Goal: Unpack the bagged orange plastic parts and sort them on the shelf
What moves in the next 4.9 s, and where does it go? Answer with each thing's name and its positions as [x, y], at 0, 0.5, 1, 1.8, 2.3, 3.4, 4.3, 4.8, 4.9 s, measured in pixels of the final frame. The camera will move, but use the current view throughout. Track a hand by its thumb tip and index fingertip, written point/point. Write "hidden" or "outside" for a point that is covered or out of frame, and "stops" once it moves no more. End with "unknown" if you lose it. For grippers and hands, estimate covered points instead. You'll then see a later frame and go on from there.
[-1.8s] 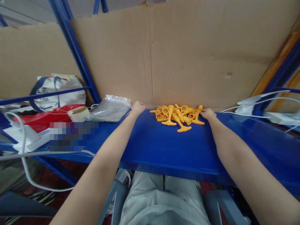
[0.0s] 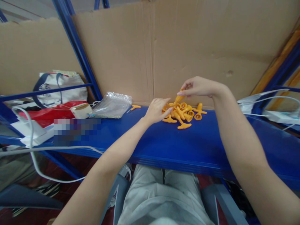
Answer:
orange T-handle corkscrew: [173, 105] [163, 101] [166, 107] [164, 109] [163, 111] [155, 108] stops
orange plastic corkscrew sleeve: [179, 99] [177, 100] [177, 106] [171, 109] hidden [165, 101] stops
left hand: [170, 107]/[170, 100] [167, 105]/[169, 103] [171, 111]/[170, 113] [165, 112]/[166, 113] [168, 113]/[163, 116] [162, 101]/[164, 105] [160, 104]/[161, 104] stops
right hand: [175, 95]/[179, 94] [173, 105]/[175, 104] [173, 111]/[175, 110] [170, 113]/[169, 113] [170, 113]/[167, 114] [166, 98]/[163, 100] [167, 101]/[162, 101] [168, 100]/[164, 99] [167, 103]/[164, 100]

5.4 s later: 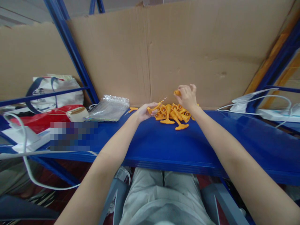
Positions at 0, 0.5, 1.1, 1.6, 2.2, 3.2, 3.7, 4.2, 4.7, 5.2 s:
orange T-handle corkscrew: [152, 109] [151, 108] [151, 108] [148, 109] [141, 107] [135, 107] stops
orange plastic corkscrew sleeve: [177, 93] [206, 107] [204, 108] stops
orange T-handle corkscrew: [197, 112] [197, 112] [197, 112] [197, 112] [197, 112] [197, 112] [197, 112] [197, 112] [197, 112] [188, 107]
orange plastic corkscrew sleeve: hidden [195, 117] [195, 117] [195, 117] [195, 117] [195, 117] [195, 117] [195, 117] [195, 117] [189, 109]
left hand: [159, 105]/[160, 105] [156, 103]/[156, 104] [155, 104]/[156, 104] [148, 104]/[148, 106] [141, 112]/[142, 109] [133, 112]/[136, 109] [132, 114]/[134, 110] [132, 114]/[135, 110] [151, 100]/[154, 94] [151, 107]/[155, 106]
right hand: [176, 93]/[175, 90] [203, 107]/[205, 106] [202, 112]/[202, 110] [201, 112]/[202, 111] [203, 111]/[202, 110] [203, 111]/[201, 112] [203, 111]/[201, 112] [201, 110]/[200, 112] [197, 110]/[199, 112] unknown

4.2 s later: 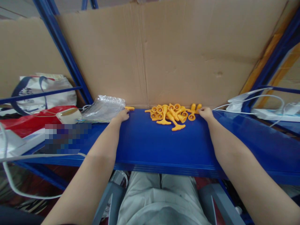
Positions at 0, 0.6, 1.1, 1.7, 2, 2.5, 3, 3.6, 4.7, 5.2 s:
orange T-handle corkscrew: [193, 112] [193, 112] [183, 106] [167, 95] [164, 104] [164, 104] [164, 106] [161, 108] [159, 109] [159, 109]
orange plastic corkscrew sleeve: [192, 117] [192, 117] [186, 109] [175, 96] [172, 102] [171, 103] [171, 103] [170, 101] [168, 104] [168, 105]
left hand: [128, 115]/[132, 111] [147, 100]/[151, 95] [147, 107]/[152, 106] [159, 106]/[165, 97] [160, 106]/[166, 101] [161, 106]/[165, 103] [162, 107]/[165, 106] [162, 107]/[161, 109] stops

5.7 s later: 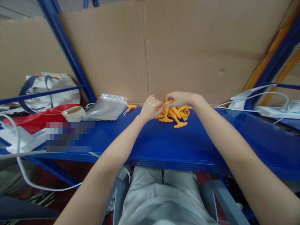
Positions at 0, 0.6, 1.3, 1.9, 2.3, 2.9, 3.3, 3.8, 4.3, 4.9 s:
orange T-handle corkscrew: [161, 107] [162, 107] [162, 106] [163, 106] [161, 106] [161, 106] [161, 106] [161, 106] [157, 105] [139, 103]
orange plastic corkscrew sleeve: [170, 102] [171, 103] [171, 102] [174, 102] [183, 90] [214, 107] [213, 107] [208, 107] stops
left hand: [164, 106]/[162, 108] [166, 107]/[163, 109] [166, 106]/[162, 109] [165, 106]/[161, 109] [162, 106]/[160, 108] [162, 107]/[160, 107] [162, 107]/[160, 107] [161, 107]/[160, 108] [158, 105]/[157, 106] [140, 105]/[141, 105]
right hand: [168, 107]/[166, 104] [170, 109]/[170, 106] [170, 108]/[169, 105] [172, 106]/[171, 104] [179, 93]/[179, 91] [210, 107]/[212, 106] [208, 110]/[209, 108] [207, 111]/[208, 110] [205, 108]/[206, 109] [205, 109]/[208, 108]

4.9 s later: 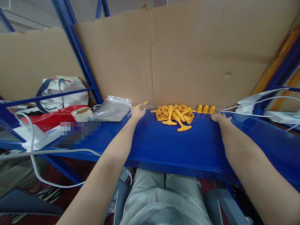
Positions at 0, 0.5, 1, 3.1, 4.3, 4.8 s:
orange T-handle corkscrew: [143, 105] [138, 110] [140, 112] hidden [139, 112] [139, 112]
orange T-handle corkscrew: hidden hidden hidden hidden [169, 85] [156, 100]
orange plastic corkscrew sleeve: hidden hidden hidden hidden [180, 98] [170, 106]
left hand: [144, 107]/[145, 107] [142, 114]/[144, 112] [139, 114]/[142, 111] [150, 107]/[154, 105] [161, 104]/[167, 94] [160, 106]/[166, 105]
right hand: [211, 112]/[213, 111] [211, 113]/[213, 112] [210, 113]/[212, 113] [184, 113]/[189, 113] [177, 100]/[177, 94] [169, 108]/[167, 102]

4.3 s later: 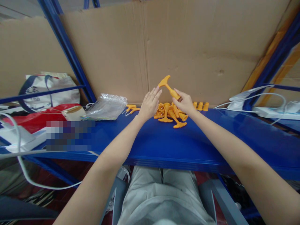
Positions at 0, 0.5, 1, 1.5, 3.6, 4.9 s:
orange T-handle corkscrew: [165, 82] [152, 97] [159, 102] [159, 106] [151, 103] [136, 108]
orange plastic corkscrew sleeve: [175, 95] [166, 103] [164, 102] [165, 104] [198, 109] [195, 109]
left hand: [157, 102]/[163, 91] [156, 104]/[162, 103] [157, 106]/[160, 105] [164, 108]/[160, 109] [151, 103]/[151, 105] [139, 114]/[138, 109]
right hand: [172, 98]/[172, 91] [165, 105]/[163, 100] [168, 102]/[162, 101] [169, 103]/[162, 103] [195, 112]/[197, 113] [192, 110]/[194, 103]

